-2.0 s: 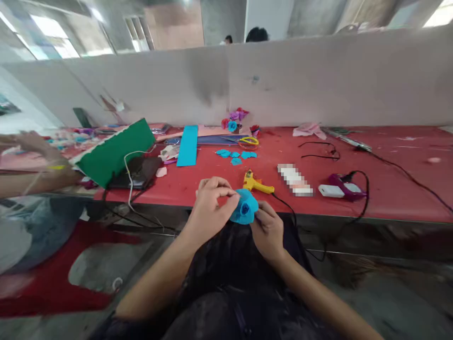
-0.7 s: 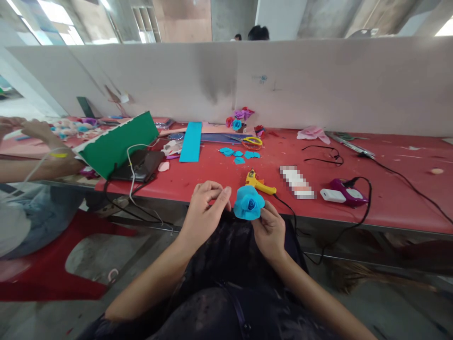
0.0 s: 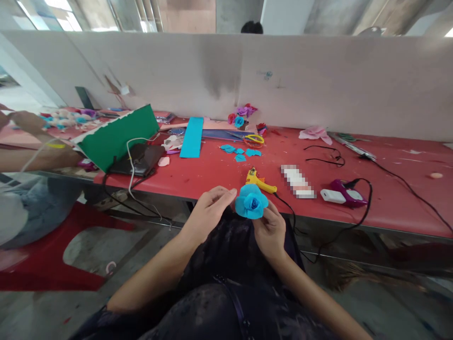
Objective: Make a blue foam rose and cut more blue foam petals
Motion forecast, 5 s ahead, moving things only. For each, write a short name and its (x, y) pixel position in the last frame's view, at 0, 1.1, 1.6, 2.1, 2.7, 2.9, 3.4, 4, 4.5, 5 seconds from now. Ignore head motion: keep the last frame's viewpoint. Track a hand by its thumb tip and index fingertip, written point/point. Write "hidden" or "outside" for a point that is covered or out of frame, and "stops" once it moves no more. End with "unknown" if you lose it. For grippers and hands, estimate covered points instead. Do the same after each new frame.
blue foam rose: (251, 202) (251, 203) (252, 204) (250, 210) (253, 201) (251, 195) (248, 198) (247, 183) (247, 179) (243, 182)
left hand: (236, 191)/(236, 207) (236, 196)/(236, 213) (239, 185)/(240, 198) (259, 186)/(252, 199) (248, 203)/(248, 200) (244, 201)/(248, 203) (250, 204)/(252, 201) (248, 199)/(246, 203) (247, 197)/(246, 198) (244, 198)/(243, 198)
right hand: (251, 209)/(250, 219) (255, 210)/(249, 216) (254, 210)/(249, 217) (253, 212)/(247, 220) (249, 204)/(246, 210) (245, 205)/(244, 199) (249, 204)/(245, 203) (249, 192)/(246, 200) (249, 193)/(251, 193) (254, 186)/(252, 190)

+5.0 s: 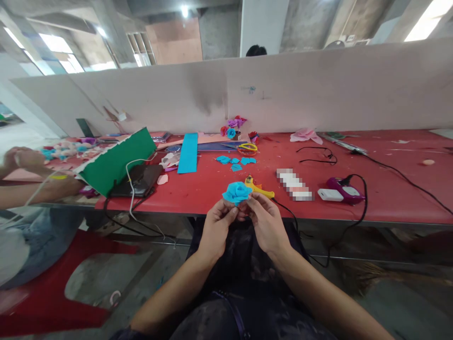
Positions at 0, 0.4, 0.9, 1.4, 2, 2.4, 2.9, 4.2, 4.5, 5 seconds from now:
blue foam rose: (237, 193) (237, 192) (235, 193) (235, 192) (234, 203) (231, 210) (233, 207) (226, 207) (231, 207) (232, 209)
left hand: (240, 208)/(240, 208) (237, 204)/(236, 205) (234, 203)/(234, 206) (234, 200)/(233, 204) (234, 207)/(232, 211) (236, 212)/(229, 214) (237, 214)/(234, 212) (232, 210)/(228, 213) (231, 209)/(230, 207) (229, 213)/(231, 201)
right hand: (248, 196)/(247, 200) (244, 197)/(244, 201) (243, 196)/(243, 201) (241, 199)/(241, 203) (245, 214)/(243, 217) (258, 220)/(255, 214) (243, 218)/(242, 214) (257, 231)/(250, 236) (253, 191)/(239, 202) (236, 202)/(242, 210)

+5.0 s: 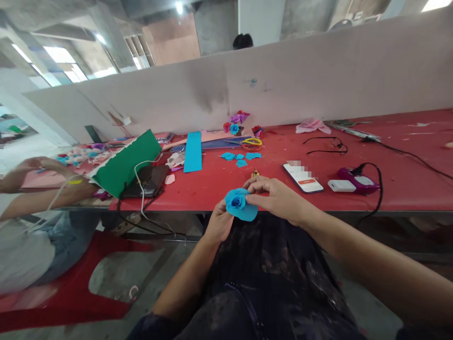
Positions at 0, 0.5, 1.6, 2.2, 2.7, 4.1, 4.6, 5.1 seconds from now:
blue foam rose: (240, 204) (237, 201) (240, 200) (241, 201) (227, 191) (235, 189) stops
yellow hot glue gun: (255, 176) (255, 176) (255, 176) (255, 176) (255, 176) (281, 173) (267, 163) (258, 165)
left hand: (238, 208)/(239, 197) (237, 205)/(238, 203) (240, 206)/(240, 202) (240, 206)/(238, 205) (234, 198)/(236, 207) (231, 195)/(228, 200) (227, 183)/(225, 187) (225, 177)/(228, 183)
right hand: (244, 197)/(250, 204) (255, 187)/(254, 195) (256, 189)/(245, 191) (263, 198)/(257, 199) (255, 204)/(253, 199) (278, 183)/(272, 183) (270, 169)/(263, 179) (262, 171)/(261, 185)

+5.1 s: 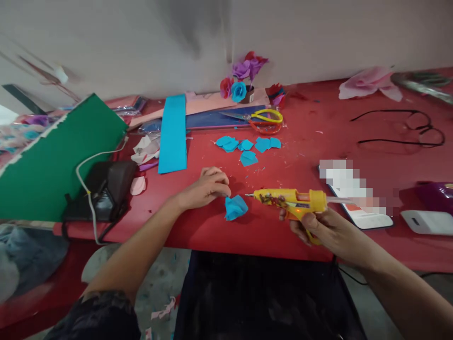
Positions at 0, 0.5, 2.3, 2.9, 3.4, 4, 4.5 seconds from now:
blue foam rose: (236, 208) (235, 205) (236, 206) (232, 168) hidden hidden hidden
yellow hot glue gun: (293, 203) hidden (288, 192) (271, 180) stops
left hand: (222, 189)/(226, 199) (225, 189)/(226, 198) (228, 191)/(227, 198) (233, 190)/(240, 200) unknown

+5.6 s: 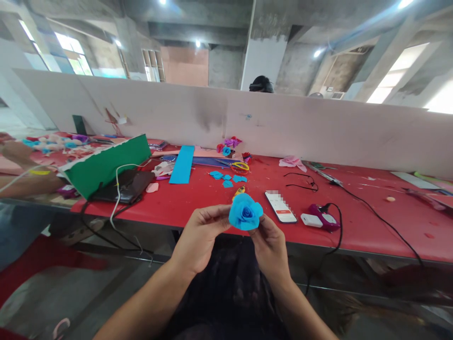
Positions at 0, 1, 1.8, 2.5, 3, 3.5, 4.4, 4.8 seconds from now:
blue foam rose: (246, 212) (253, 201) (249, 217) (222, 209) (228, 217) (231, 227) (221, 214) (218, 212)
left hand: (240, 216)/(242, 208) (250, 208)/(255, 209) (235, 236)/(245, 235) (231, 223)/(232, 222) (233, 229)/(236, 228) (224, 229)/(228, 238) (228, 230)/(229, 229) (226, 227)/(226, 226)
right hand: (245, 223)/(245, 224) (248, 217)/(248, 215) (250, 225)/(247, 224) (233, 228)/(228, 225) (231, 230)/(229, 219) (253, 227)/(246, 220) (236, 228)/(236, 231) (237, 218)/(237, 226)

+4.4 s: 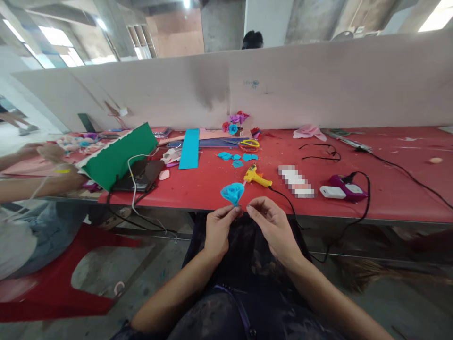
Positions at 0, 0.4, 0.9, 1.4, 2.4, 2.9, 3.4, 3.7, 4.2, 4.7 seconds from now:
blue foam rose: (233, 194) (229, 192) (211, 181) (211, 172) (223, 173) (222, 173) (219, 172) (219, 172) (236, 177) (238, 178)
yellow hot glue gun: (255, 177) (255, 177) (251, 176) (258, 170) (255, 193) (255, 194) (255, 182) stops
left hand: (241, 209)/(242, 208) (239, 206)/(239, 205) (211, 191)/(209, 192) (210, 181)/(211, 183) (219, 185)/(220, 187) (219, 185)/(220, 186) (217, 184)/(217, 184) (216, 184)/(218, 186) (234, 191)/(233, 193) (235, 194)/(236, 194)
right hand: (249, 207)/(249, 209) (250, 196)/(250, 204) (259, 185)/(257, 179) (257, 177)/(257, 173) (244, 202)/(246, 206) (245, 202)/(248, 206) unknown

